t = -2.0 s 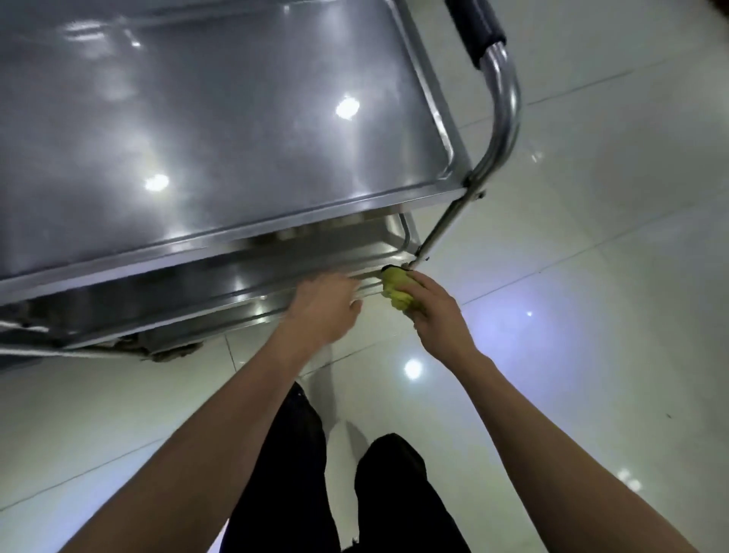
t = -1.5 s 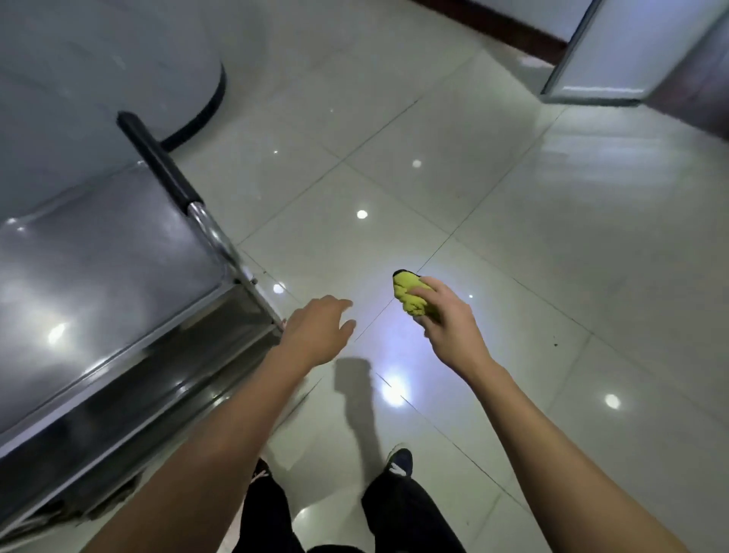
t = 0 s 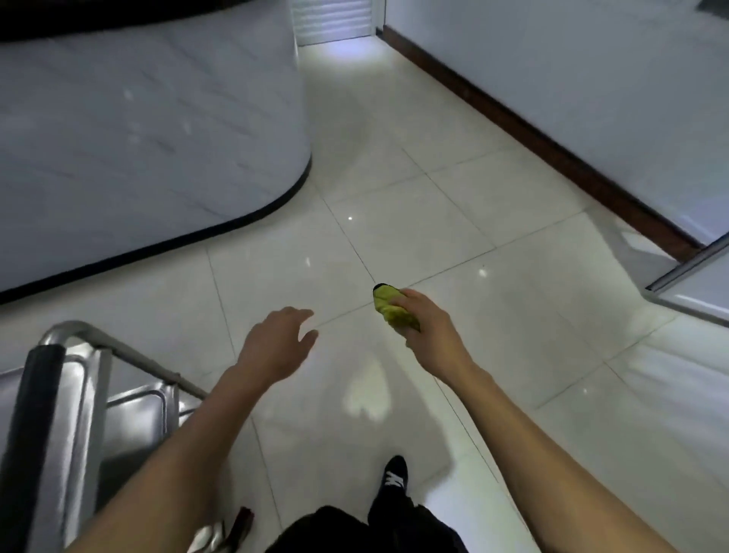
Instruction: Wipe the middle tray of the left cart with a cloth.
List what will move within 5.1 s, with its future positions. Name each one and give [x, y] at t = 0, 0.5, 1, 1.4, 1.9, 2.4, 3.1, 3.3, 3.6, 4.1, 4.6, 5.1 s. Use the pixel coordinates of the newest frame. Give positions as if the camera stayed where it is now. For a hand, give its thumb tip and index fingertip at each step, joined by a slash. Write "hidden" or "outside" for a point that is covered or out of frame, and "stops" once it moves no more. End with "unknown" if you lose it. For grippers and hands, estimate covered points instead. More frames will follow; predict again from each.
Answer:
yellow-green and black cloth: [393, 307] [266, 212] [196, 151] [118, 143] [23, 207] outside [5, 274] [4, 300] [29, 335] [71, 392] [99, 402] [102, 400]
left hand: [314, 328]/[310, 309] [222, 262]/[212, 259] [177, 180]/[168, 179] [115, 177]/[103, 183] [32, 243]/[20, 259] [55, 268]/[59, 285] [73, 259]/[81, 275] [76, 276]/[85, 292] [84, 311]/[91, 327] [127, 358]/[128, 376] [143, 373]/[149, 384] [146, 365]/[153, 375]
right hand: [401, 323]/[387, 301] [279, 223]/[261, 211] [211, 157]/[194, 150] [132, 146]/[115, 144] [36, 201]/[18, 211] outside [10, 267]/[4, 280] [9, 294]/[5, 303] [32, 328]/[28, 340] [70, 386]/[70, 396] [106, 392]/[105, 408] [115, 386]/[114, 402]

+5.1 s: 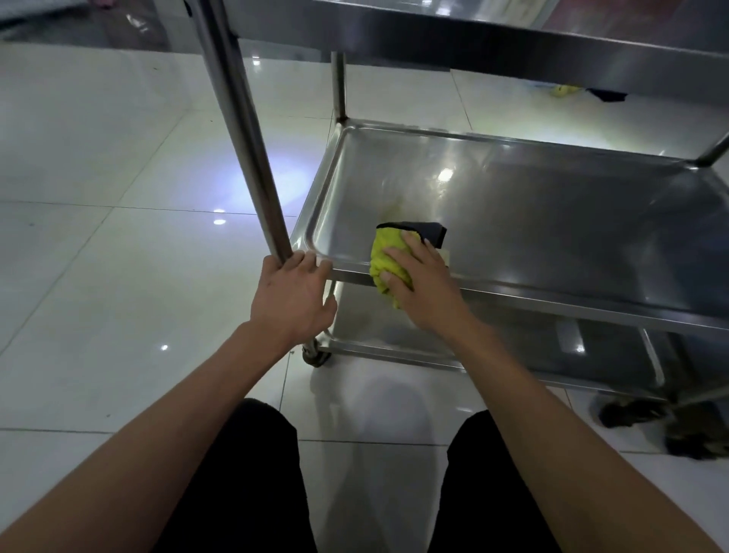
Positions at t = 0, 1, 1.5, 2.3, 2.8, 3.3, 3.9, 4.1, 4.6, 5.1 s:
yellow-green and black cloth: [402, 253] [330, 242] [451, 252] [591, 266] [508, 238] [330, 206] [454, 217] [533, 233] [594, 244] [439, 200]
left hand: [329, 294]/[321, 271] [319, 315]/[309, 287] [422, 299]/[412, 289] [450, 282]/[441, 284] [378, 268]/[370, 272] [360, 277]/[356, 265] [392, 263]/[379, 263] [466, 264]/[457, 259] [429, 246]/[418, 246] [383, 256]/[390, 239]
right hand: [385, 274]/[386, 250] [324, 258]/[315, 241] [445, 267]/[435, 250] [582, 271]/[571, 251] [489, 252]/[488, 222] [322, 225]/[308, 202] [438, 232]/[435, 208] [517, 248]/[516, 221] [590, 247]/[587, 229] [423, 213]/[423, 187]

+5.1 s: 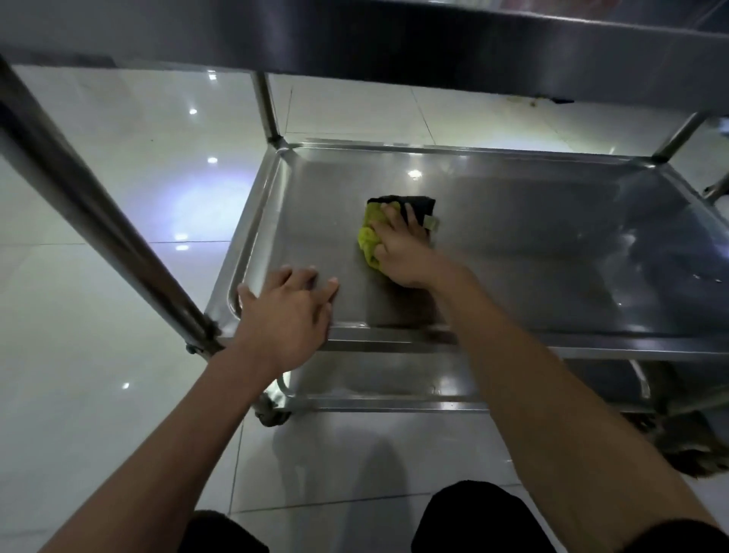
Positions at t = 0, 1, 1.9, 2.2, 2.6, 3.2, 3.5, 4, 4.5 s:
yellow-green and black cloth: [393, 226] [446, 248] [412, 296] [439, 300] [412, 320] [412, 316] [493, 318] [700, 328] [673, 323]
left hand: [328, 303]/[337, 279] [415, 364]/[397, 323] [340, 332]/[330, 296] [334, 333]/[324, 301] [297, 358]/[288, 318] [382, 342]/[377, 341] [425, 346]/[416, 338] [476, 350]/[460, 347] [425, 338]/[411, 323]
right hand: [376, 242]/[374, 212] [442, 270]/[430, 243] [411, 331]/[396, 295] [452, 344]/[437, 311] [426, 360]/[413, 330] [404, 342]/[394, 311] [487, 341]/[476, 313] [681, 339]/[670, 307] [652, 332]/[644, 306]

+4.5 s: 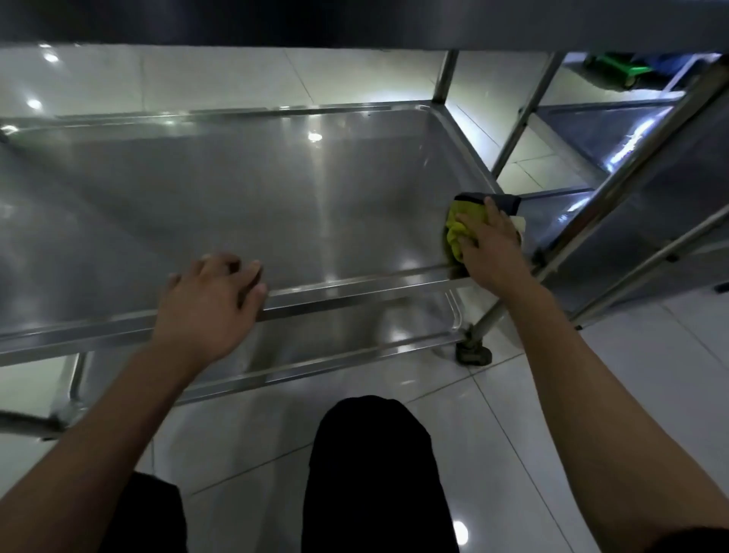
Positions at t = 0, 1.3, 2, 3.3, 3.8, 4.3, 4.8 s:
yellow-green and black cloth: [478, 223] [472, 194] [299, 184] [445, 168] [454, 236] [326, 250] [323, 250]
left hand: [262, 282]/[255, 273] [277, 279]/[285, 276] [211, 269]/[205, 262] [259, 271]/[219, 261] [258, 273]/[223, 272] [251, 273]/[219, 271] [235, 303]/[230, 286]
right hand: [464, 234]/[459, 215] [467, 202]/[463, 186] [285, 201]/[278, 185] [435, 174]/[439, 156] [440, 256]/[436, 237] [305, 275]/[304, 250] [297, 283]/[305, 258]

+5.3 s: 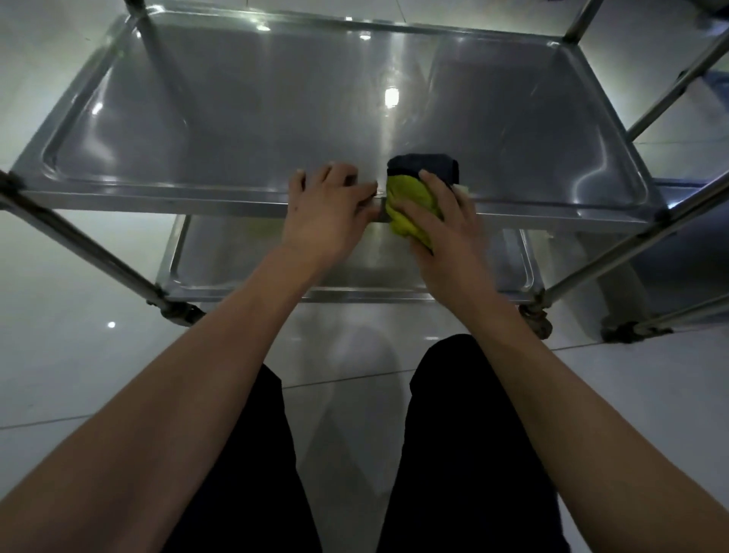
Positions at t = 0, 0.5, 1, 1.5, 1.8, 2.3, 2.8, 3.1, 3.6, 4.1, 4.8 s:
yellow-green and black cloth: [418, 195] [344, 266] [325, 273] [320, 266] [324, 269] [304, 268] [203, 257] [184, 255] [245, 251] [371, 256] [314, 240]
left hand: [377, 203]/[372, 188] [259, 268]/[270, 259] [233, 317]/[234, 291] [224, 318]/[225, 294] [232, 327]/[227, 298] [215, 322]/[208, 292] [199, 321]/[198, 296] [201, 324]/[199, 296] [216, 305]/[206, 295] [304, 293]/[302, 284] [259, 288]/[247, 276]
right hand: [415, 236]/[401, 203] [345, 305]/[331, 277] [328, 292]/[319, 268] [312, 283]/[312, 262] [321, 285]/[320, 272] [297, 282]/[295, 267] [196, 273]/[187, 262] [177, 269]/[166, 261] [239, 262]/[231, 254] [367, 263]/[361, 253] [305, 254]/[298, 245]

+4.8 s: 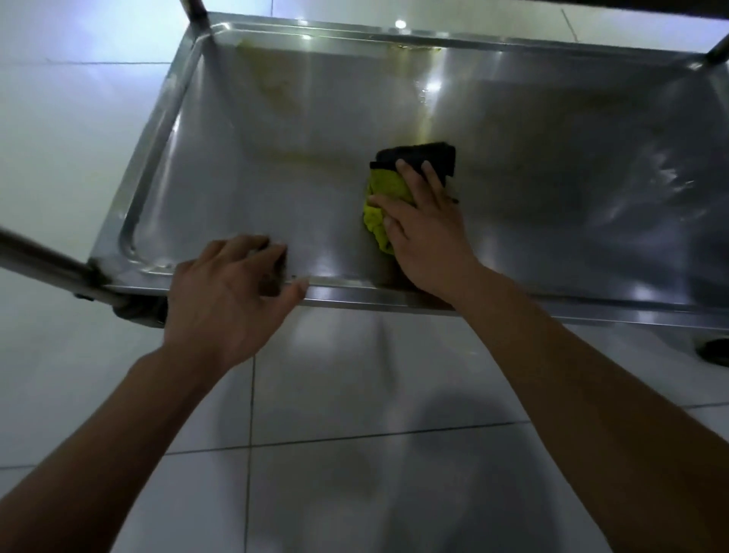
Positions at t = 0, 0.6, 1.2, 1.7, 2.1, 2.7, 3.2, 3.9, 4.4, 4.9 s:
yellow-green and black cloth: [404, 189] [182, 167] [274, 163] [459, 220] [515, 241] [539, 228] [661, 232] outside [565, 182] [552, 181]
left hand: [302, 279]/[279, 252] [219, 292]/[203, 260] [225, 294]/[209, 262] [395, 314]/[418, 298] [433, 306]/[466, 284] [499, 309]/[513, 292] [612, 296]/[598, 284] [633, 295]/[611, 297] [509, 276]/[502, 266] [519, 272]/[514, 257]
right hand: [388, 215]/[371, 200] [165, 191]/[147, 170] [268, 180]/[251, 164] [453, 243]/[438, 219] [514, 288]/[494, 242] [531, 255]/[507, 228] [653, 259]/[632, 231] outside [547, 210]/[530, 187] [550, 203]/[523, 182]

